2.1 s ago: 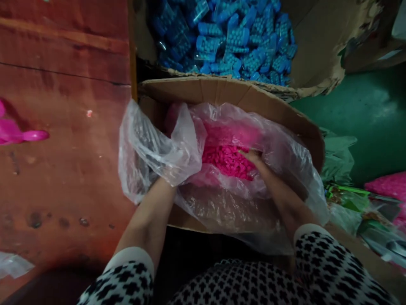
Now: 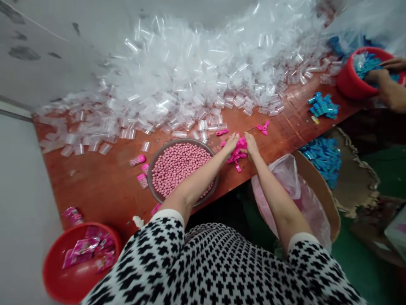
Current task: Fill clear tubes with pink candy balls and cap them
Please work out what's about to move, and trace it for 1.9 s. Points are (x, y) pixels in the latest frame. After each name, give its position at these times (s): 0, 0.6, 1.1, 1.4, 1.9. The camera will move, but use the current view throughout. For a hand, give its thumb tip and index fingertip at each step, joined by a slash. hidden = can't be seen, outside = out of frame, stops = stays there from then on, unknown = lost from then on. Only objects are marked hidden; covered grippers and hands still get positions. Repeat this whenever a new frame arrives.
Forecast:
translucent plastic bag of pink caps: (293, 199) (293, 199) (293, 199) (292, 199) (280, 201)
handful of pink caps: (239, 151) (233, 146) (231, 145) (239, 141) (236, 141)
left hand: (238, 136)/(237, 134) (221, 150)/(223, 149) (204, 129)/(206, 130) (244, 145)/(244, 134) (272, 170)/(283, 171)
right hand: (246, 135)/(243, 132) (242, 142)/(240, 142) (221, 129)/(219, 128) (273, 159)/(271, 156) (308, 240)/(332, 254)

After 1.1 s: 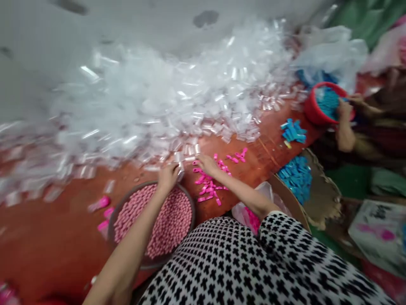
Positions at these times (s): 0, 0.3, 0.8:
translucent plastic bag of pink caps: (252, 210) (272, 224) (267, 222)
handful of pink caps: (211, 180) (219, 174) (216, 172)
left hand: (181, 166)/(183, 166) (222, 182)/(223, 169) (252, 199)/(262, 198)
right hand: (200, 164)/(197, 162) (251, 193)/(251, 188) (286, 267)/(307, 278)

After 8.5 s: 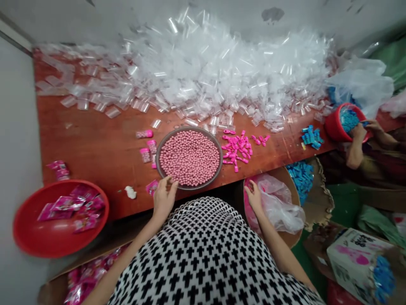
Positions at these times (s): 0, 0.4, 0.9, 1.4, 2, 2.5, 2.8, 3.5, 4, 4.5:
gray bowl of pink candy balls: (189, 158) (189, 159) (193, 157) (203, 149) stops
clear plastic tube: hidden hidden (230, 128) (221, 132) (204, 148) (205, 151) (193, 151) (200, 148) (204, 145) (201, 149)
pink plastic cap: hidden hidden hidden hidden hidden hidden hidden hidden (233, 132) (227, 142)
left hand: (179, 182)/(175, 175) (166, 173)/(156, 168) (175, 175)/(169, 171) (187, 169)/(181, 162) (203, 152)/(201, 144) (207, 150)/(205, 146) (193, 152)/(194, 149) (201, 149)/(200, 145) (208, 147)/(205, 142) (203, 150)/(204, 145)
right hand: (247, 186)/(249, 180) (234, 134)/(231, 133) (232, 129)/(232, 126) (223, 139)/(220, 139) (205, 152)/(205, 148) (227, 143)/(224, 142) (241, 136)/(239, 136) (231, 133)/(229, 132) (230, 132)/(232, 132) (226, 143)/(228, 138)

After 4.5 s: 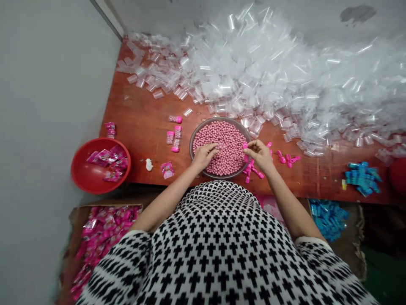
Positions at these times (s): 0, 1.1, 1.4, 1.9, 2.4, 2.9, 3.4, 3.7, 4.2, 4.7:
clear plastic tube: (217, 148) (221, 155) (223, 154) (223, 151) (225, 152) (191, 136) (203, 138) (174, 140) (178, 123) (171, 133)
pink plastic cap: (246, 150) (228, 154) (230, 154) (232, 152) (231, 152) (197, 135) (208, 137) (180, 139) (178, 135) (176, 132)
clear plastic tube: (187, 112) (187, 112) (187, 112) (187, 112) (187, 112) (187, 112) (187, 112) (187, 112) (187, 112) (206, 141)
left hand: (218, 150)/(221, 145) (223, 156)/(226, 151) (226, 155)/(229, 150) (226, 153)/(228, 149) (225, 152)/(230, 148) (194, 135)/(196, 133) (201, 138)/(204, 135) (175, 137)/(178, 137) (186, 115)/(185, 110) (204, 136)/(208, 134)
right hand: (243, 151)/(248, 147) (228, 158)/(224, 153) (232, 157)/(228, 149) (246, 148)/(236, 148) (231, 146)/(227, 148) (216, 132)/(206, 138) (203, 131)/(198, 136) (208, 139)/(205, 142) (210, 146)/(209, 148) (212, 139)/(212, 134)

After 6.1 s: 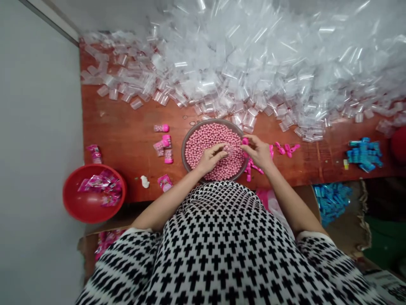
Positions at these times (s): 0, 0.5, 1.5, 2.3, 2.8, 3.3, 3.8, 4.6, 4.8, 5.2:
clear plastic tube: (228, 150) (207, 151) (221, 152) (221, 157) (213, 148) (224, 158) (197, 147) (166, 157) stops
pink plastic cap: (245, 142) (240, 149) (235, 146) (228, 155) (222, 145) (230, 156) (203, 144) (167, 153) stops
handful of clear plastic tubes: hidden hidden hidden hidden hidden hidden hidden (220, 101) (221, 100) (216, 126)
left hand: (227, 153)/(229, 146) (209, 153)/(211, 153) (220, 157)/(223, 150) (222, 162)/(227, 159) (213, 154)/(216, 146) (221, 163)/(226, 157) (190, 150)/(193, 144) (220, 98)/(211, 97) (222, 97)/(217, 93) (215, 128)/(211, 120)
right hand: (242, 147)/(242, 138) (237, 152)/(238, 145) (232, 154)/(227, 144) (228, 165)/(220, 157) (233, 156)/(227, 144) (225, 159)/(219, 158) (213, 140)/(208, 147) (217, 109)/(226, 94) (221, 104)/(225, 90) (223, 131)/(225, 112)

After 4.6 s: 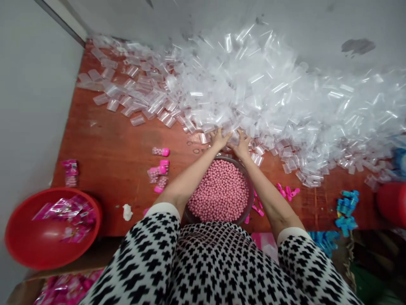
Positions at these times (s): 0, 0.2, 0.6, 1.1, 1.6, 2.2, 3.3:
handful of clear plastic tubes: (231, 136) (233, 136) (229, 172) (224, 190) (228, 192) (230, 196) (230, 196)
left hand: (232, 134)/(223, 129) (235, 135)/(230, 129) (229, 179)/(225, 166) (214, 195)/(213, 177) (219, 199)/(220, 183) (207, 210)/(206, 200) (226, 213)/(225, 204)
right hand: (227, 144)/(238, 130) (233, 141)/(239, 128) (236, 180)/(241, 161) (237, 193)/(239, 172) (242, 192)/(246, 179) (220, 216)/(219, 211) (262, 201)/(262, 196)

